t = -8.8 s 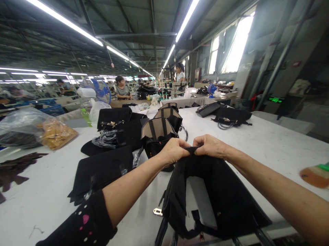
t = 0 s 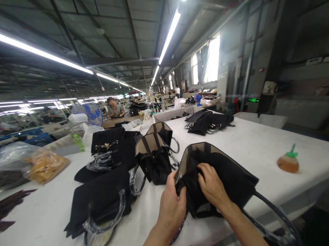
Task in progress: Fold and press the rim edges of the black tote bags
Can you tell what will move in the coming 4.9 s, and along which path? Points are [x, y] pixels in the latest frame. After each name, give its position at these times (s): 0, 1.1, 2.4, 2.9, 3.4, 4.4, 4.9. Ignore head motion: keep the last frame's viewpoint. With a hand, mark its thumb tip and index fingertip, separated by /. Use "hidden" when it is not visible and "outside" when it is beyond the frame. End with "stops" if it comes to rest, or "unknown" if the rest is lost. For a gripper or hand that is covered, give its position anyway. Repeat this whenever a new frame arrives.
black tote bag: [213, 179] [185, 205] [188, 206] [188, 206] [189, 206] [191, 205] [194, 202]
left hand: [182, 187]/[178, 171] [156, 190]/[155, 180] [156, 182]/[158, 181] [156, 181]/[158, 182] [156, 179]/[158, 178] [171, 168]/[172, 170] [179, 165]/[181, 164]
right hand: [201, 174]/[196, 167] [191, 196]/[182, 188] [183, 157]/[185, 161] [182, 157]/[185, 162] [183, 157]/[186, 162] [185, 157]/[189, 163] [189, 156]/[191, 161]

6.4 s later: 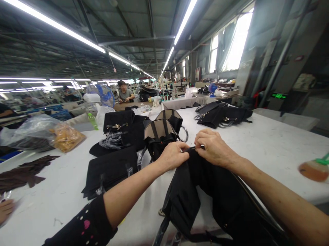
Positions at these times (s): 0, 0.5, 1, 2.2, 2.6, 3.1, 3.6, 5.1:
black tote bag: [212, 193] [209, 189] [209, 186] [209, 183] [209, 184] [209, 184] [208, 181] [210, 191]
left hand: [187, 155]/[192, 154] [188, 149]/[186, 154] [184, 153]/[184, 145] [196, 146]/[193, 148] [197, 145]/[193, 146] [198, 144]/[193, 145] [197, 144]/[194, 145] [184, 154]/[190, 150]
right hand: [199, 146]/[200, 151] [196, 148]/[195, 148] [252, 157]/[246, 159] [232, 165]/[233, 166] [230, 163]/[231, 160] [230, 160]/[228, 160] [215, 151]/[220, 155] [203, 147]/[201, 149]

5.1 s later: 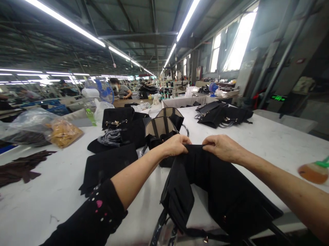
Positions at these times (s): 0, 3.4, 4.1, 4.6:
black tote bag: [211, 191] hidden [211, 192] [191, 186]

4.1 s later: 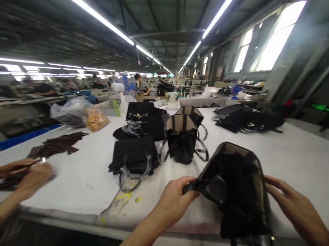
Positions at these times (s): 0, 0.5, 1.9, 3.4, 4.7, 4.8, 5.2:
black tote bag: [236, 191] [216, 181] [216, 181] [216, 177] [217, 176] [218, 177] [216, 179]
left hand: [201, 194]/[205, 188] [182, 176]/[192, 160] [194, 175]/[191, 154] [193, 162]/[196, 155] [197, 156]/[199, 157] [194, 156]/[196, 157] [190, 159]/[191, 161]

